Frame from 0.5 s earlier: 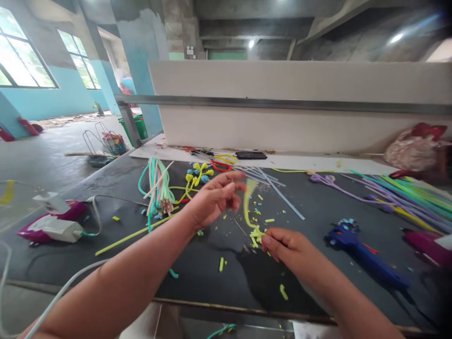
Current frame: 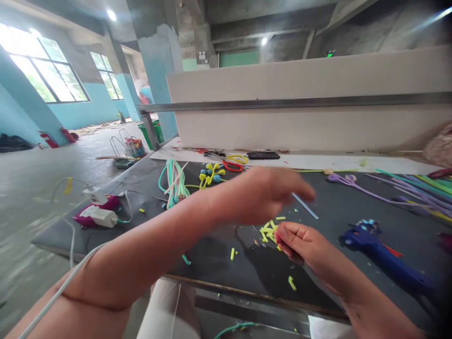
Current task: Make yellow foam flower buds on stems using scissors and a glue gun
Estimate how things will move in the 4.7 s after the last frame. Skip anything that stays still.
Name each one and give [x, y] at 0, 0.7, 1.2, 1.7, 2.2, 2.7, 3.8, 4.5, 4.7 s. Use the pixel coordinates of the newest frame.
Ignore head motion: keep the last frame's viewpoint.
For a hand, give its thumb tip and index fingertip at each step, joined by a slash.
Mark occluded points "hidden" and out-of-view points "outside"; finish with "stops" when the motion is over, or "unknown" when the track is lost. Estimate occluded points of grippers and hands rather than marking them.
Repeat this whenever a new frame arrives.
yellow foam stem with folded tip: [274, 226] [272, 224] [274, 238] [274, 228] [273, 224] [273, 228] [251, 253] [258, 240] [253, 241]
left hand: [290, 201]/[318, 207] [270, 222]/[272, 224] [268, 233]/[272, 240] [271, 230]/[272, 237] [267, 224]/[269, 233] [273, 229]/[271, 239] [277, 226]/[273, 239] [277, 217]/[281, 231] [276, 218]/[274, 230]
right hand: [274, 226]/[281, 245] [273, 225]/[274, 237] [276, 231]/[284, 255] [275, 221]/[283, 244] [281, 217]/[279, 232] [276, 222]/[275, 224] [275, 219]/[274, 217] [279, 218]/[283, 212] [278, 222]/[277, 216]

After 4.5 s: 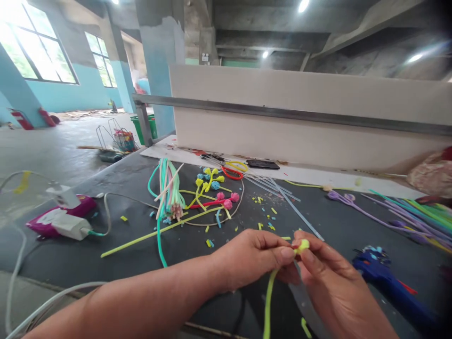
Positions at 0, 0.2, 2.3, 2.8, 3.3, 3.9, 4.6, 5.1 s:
yellow foam stem with folded tip: [272, 279] [265, 279] hidden hidden hidden [211, 224] [219, 229] [220, 238]
yellow flower bud on stem: hidden hidden [214, 194] [221, 195] [220, 195] [252, 171] [254, 201] [277, 210]
left hand: [302, 254]/[302, 270] [302, 256]/[292, 266] unknown
right hand: [298, 250]/[299, 240] [297, 256]/[291, 244] [208, 182]/[206, 180] [214, 181]/[209, 178] [216, 183]/[214, 182] [252, 164]/[247, 163] [247, 190]/[243, 192] [278, 187]/[273, 196]

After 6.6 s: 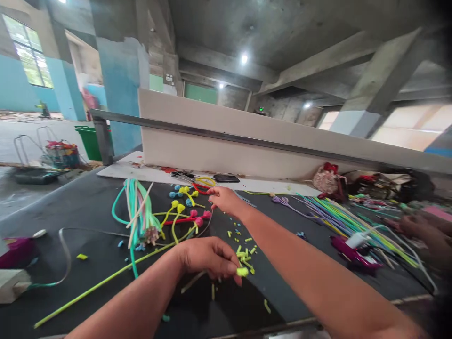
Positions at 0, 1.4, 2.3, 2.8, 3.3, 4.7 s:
yellow foam stem with folded tip: [205, 273] [228, 273] [232, 273] [222, 260] [223, 262] [228, 269]
blue glue gun: [302, 237] [302, 237] [302, 237] [307, 251] [319, 242] [285, 251]
left hand: [240, 271]/[241, 281] [250, 241]/[243, 250] [255, 242]/[245, 254] [237, 221]/[232, 226] [234, 227]/[231, 232] [243, 231]/[236, 241]
right hand: [207, 198]/[207, 196] [246, 237]/[247, 245] [253, 236]/[258, 250] [311, 255]/[309, 242] [311, 253]/[306, 240] [265, 255]/[273, 240]

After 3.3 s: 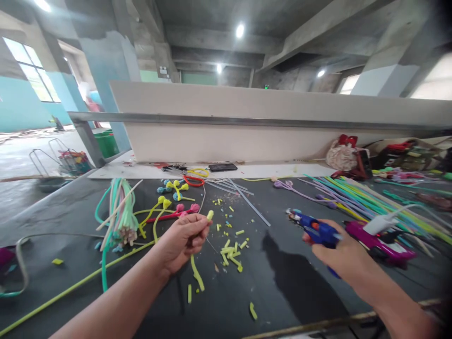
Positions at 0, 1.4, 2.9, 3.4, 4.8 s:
yellow foam stem with folded tip: [194, 262] [195, 271] [194, 263] [195, 263] [192, 224]
blue glue gun: [318, 230] [265, 246] [259, 247] [255, 250] [272, 237]
left hand: [209, 220]/[207, 225] [216, 224]/[210, 236] [215, 226]/[210, 231] [214, 228]/[210, 229] [194, 210]/[188, 214]
right hand: [310, 242]/[305, 228] [246, 250]/[259, 231] [244, 254]/[256, 236] [243, 254]/[254, 237] [253, 239]/[267, 225]

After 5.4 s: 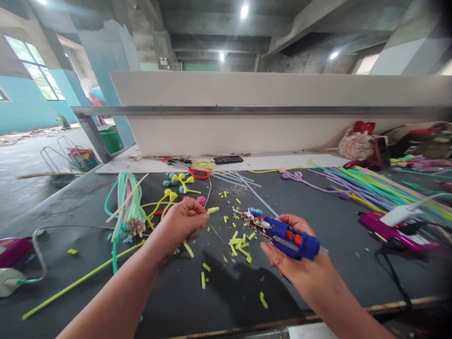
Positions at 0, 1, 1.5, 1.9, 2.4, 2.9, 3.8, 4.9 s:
yellow foam stem with folded tip: [187, 245] [190, 261] [197, 257] [188, 252] [198, 255] [195, 257] [195, 256] [219, 216]
blue glue gun: [286, 236] [276, 247] [289, 238] [293, 241] [290, 247] [284, 250] [281, 248] [288, 243]
left hand: [212, 214]/[203, 216] [217, 224]/[213, 227] [223, 226]/[215, 221] [216, 215]/[211, 227] [219, 234]/[213, 235] [218, 234]/[211, 239] [217, 235]/[211, 239] [217, 222]/[217, 228]
right hand: [263, 239]/[276, 224] [256, 248]/[267, 231] [263, 241]/[276, 224] [264, 242]/[278, 225] [258, 251]/[271, 228] [255, 255]/[265, 233] [255, 254]/[266, 232] [260, 245]/[272, 227]

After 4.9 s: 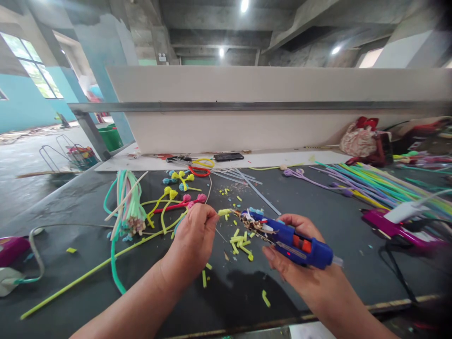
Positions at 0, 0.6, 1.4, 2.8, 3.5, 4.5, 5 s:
yellow foam stem with folded tip: [221, 214] [223, 216] [204, 252] [197, 241] [205, 261] [208, 265] [209, 265]
blue glue gun: [292, 241] [286, 235] [287, 238] [298, 219] [324, 236] stops
left hand: [218, 220]/[219, 227] [218, 223]/[224, 233] [217, 213]/[214, 221] [220, 219]/[213, 226] [229, 225]/[220, 232] [232, 233]/[229, 237] [235, 234]/[228, 238]
right hand: [263, 243]/[276, 226] [261, 241]/[272, 225] [266, 241]/[277, 223] [288, 226]/[299, 209] [270, 223]/[262, 222] [252, 230]/[250, 240] [247, 229]/[247, 238]

